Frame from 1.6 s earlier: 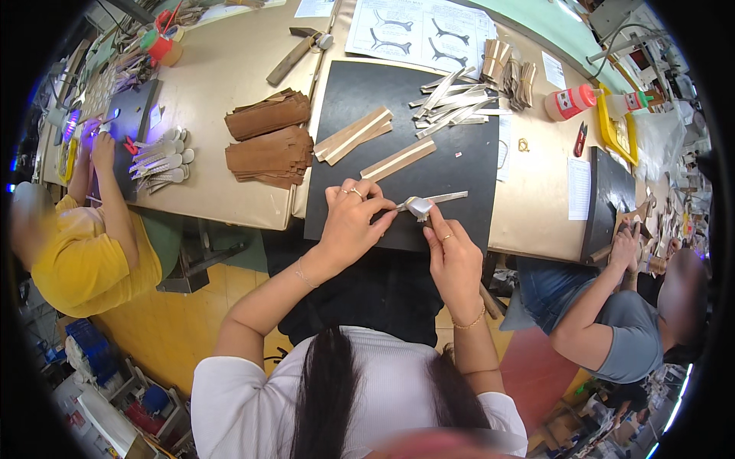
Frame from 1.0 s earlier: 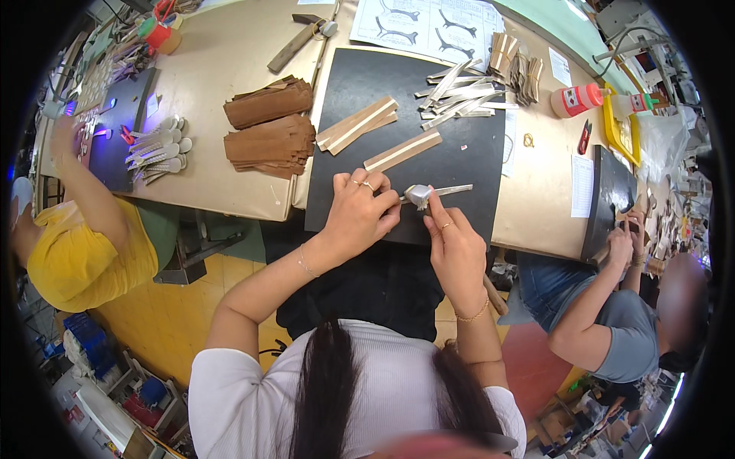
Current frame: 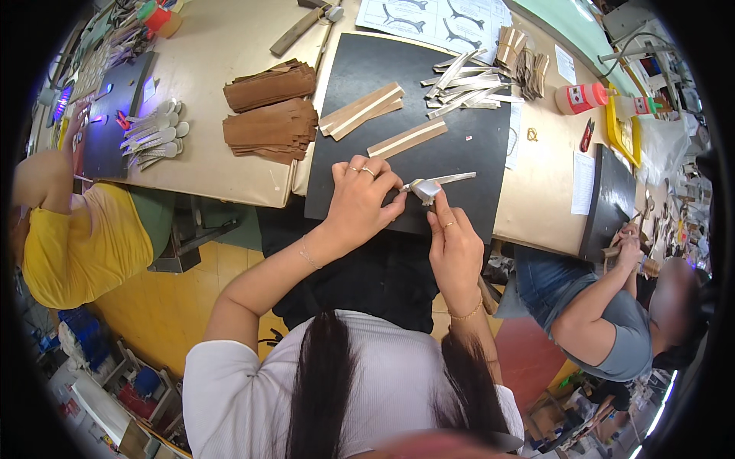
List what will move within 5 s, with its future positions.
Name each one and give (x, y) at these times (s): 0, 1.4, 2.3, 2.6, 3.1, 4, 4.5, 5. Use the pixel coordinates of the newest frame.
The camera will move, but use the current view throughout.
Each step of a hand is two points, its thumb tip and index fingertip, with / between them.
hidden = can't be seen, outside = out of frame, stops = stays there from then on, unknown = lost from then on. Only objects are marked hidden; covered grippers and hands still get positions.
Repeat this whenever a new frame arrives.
metal hammer with taped head: (426, 190) (418, 188) (486, 198) (477, 193) (473, 193) stops
narrow folded silver strip: (439, 180) (439, 181) (438, 191) (479, 66) hidden hidden hidden hidden
pile of folded silver strips: (466, 86) (466, 86) (466, 86) (466, 86) (466, 86) (480, 82) (482, 93) (473, 95)
left hand: (399, 196)/(395, 190) (387, 207)/(394, 190) (416, 182)/(420, 177) (454, 72)/(469, 73) (429, 48)/(428, 44) (470, 105)/(450, 66) (457, 110)/(466, 79) (462, 78)/(462, 75)
right hand: (431, 215)/(436, 184) (424, 215)/(431, 179) (481, 217)/(493, 196) (476, 213)/(485, 194) (473, 212)/(481, 195) stops

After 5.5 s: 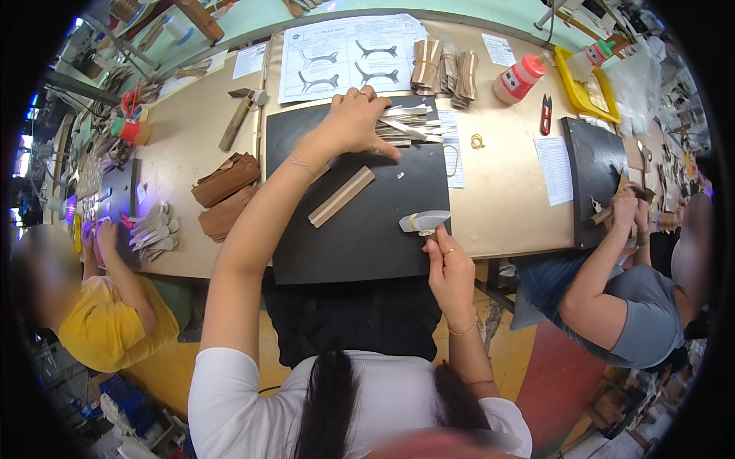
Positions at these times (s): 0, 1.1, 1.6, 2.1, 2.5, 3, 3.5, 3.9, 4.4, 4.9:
metal hammer with taped head: (425, 223) (450, 122) (454, 167) (411, 214) (411, 213) (406, 195) (403, 200) (399, 206) (391, 205) (380, 217)
tan leather strip with silver reverse: (341, 196) (341, 196) (341, 196) (377, 220) (383, 219) (386, 216) (381, 218) (375, 222) (374, 223) (367, 229)
left hand: (391, 151)/(385, 104) (380, 139)/(385, 116) (386, 139)/(379, 111) (383, 218)/(384, 207) (386, 221)/(390, 211) (387, 222)/(391, 212) (379, 224)/(382, 215) (372, 227)/(376, 219) (368, 232)/(373, 223) (361, 237)/(367, 227)
right hand: (432, 241)/(436, 220) (458, 146)/(461, 121) (458, 195)/(462, 172) (422, 235)/(420, 206) (420, 235)/(420, 205) (419, 218)/(415, 185) (414, 223)/(413, 190) (412, 229)/(407, 198) (404, 234)/(398, 200) (396, 239)/(387, 206)

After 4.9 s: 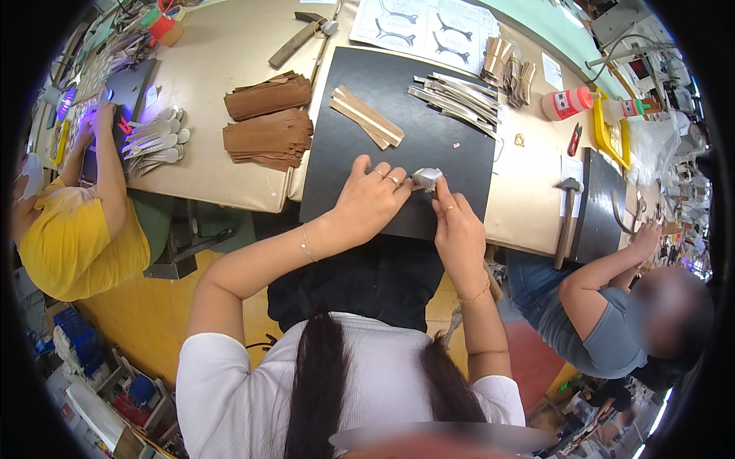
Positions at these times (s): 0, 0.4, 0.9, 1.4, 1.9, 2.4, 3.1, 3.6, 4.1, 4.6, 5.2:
metal hammer with taped head: (427, 178) (421, 179) (417, 185) (414, 188) (403, 183) (390, 185) (372, 194) (484, 196) (458, 191) (458, 192) (459, 175)
tan leather strip with silver reverse: (412, 186) (406, 187) (401, 190) (399, 189) (397, 190) (400, 188) (406, 187) (414, 191) (431, 184) (439, 184) (440, 183)
left hand: (395, 193)/(404, 186) (390, 194)/(399, 187) (378, 195)/(390, 190) (371, 199)/(379, 192) (373, 203)/(373, 196) (366, 213)/(370, 198) (349, 219)/(353, 208) (403, 194)/(409, 185) (427, 191)/(426, 178) (425, 189)/(435, 183) (423, 194)/(433, 183)
right hand: (435, 204)/(439, 169) (430, 205)/(430, 172) (426, 207)/(424, 174) (423, 211)/(422, 177) (414, 211)/(413, 175) (402, 214)/(397, 178) (390, 219)/(378, 184) (482, 219)/(490, 196) (459, 216)/(469, 186) (460, 216)/(470, 185) (459, 201)/(469, 171)

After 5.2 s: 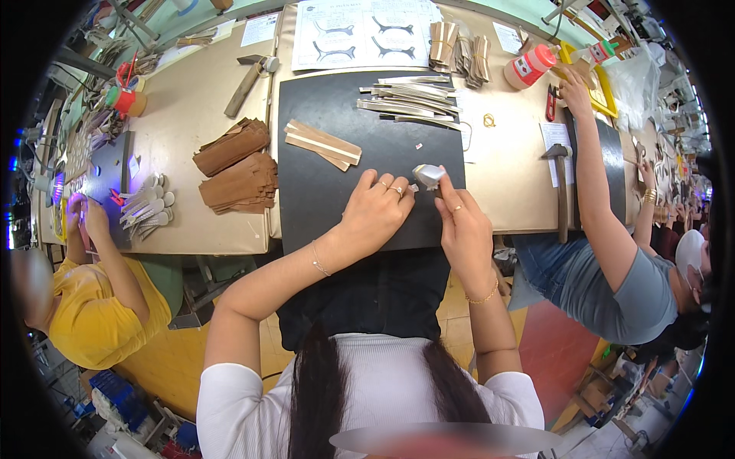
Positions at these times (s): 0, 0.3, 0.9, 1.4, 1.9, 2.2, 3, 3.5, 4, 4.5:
metal hammer with taped head: (428, 176) (423, 181) (417, 188) (420, 188) (431, 169) (431, 168) (413, 177) (399, 188) (397, 194) (393, 195)
tan leather strip with silver reverse: (412, 188) (408, 191) (405, 194) (405, 190) (411, 182) (411, 183) (397, 190) (390, 194) (384, 198) (381, 199)
left hand: (400, 203)/(407, 190) (398, 201)/(403, 193) (393, 204)/(401, 193) (394, 200)/(399, 192) (398, 193)/(403, 188) (395, 195)/(403, 189) (380, 202)/(390, 196) (375, 208)/(385, 200) (367, 207)/(374, 200) (360, 220)/(368, 207)
right hand: (436, 202)/(437, 169) (435, 206)/(432, 174) (429, 213)/(427, 181) (435, 212)/(430, 177) (439, 198)/(439, 164) (438, 198)/(439, 165) (423, 205)/(421, 171) (412, 210)/(407, 177) (412, 214)/(404, 180) (408, 216)/(398, 183)

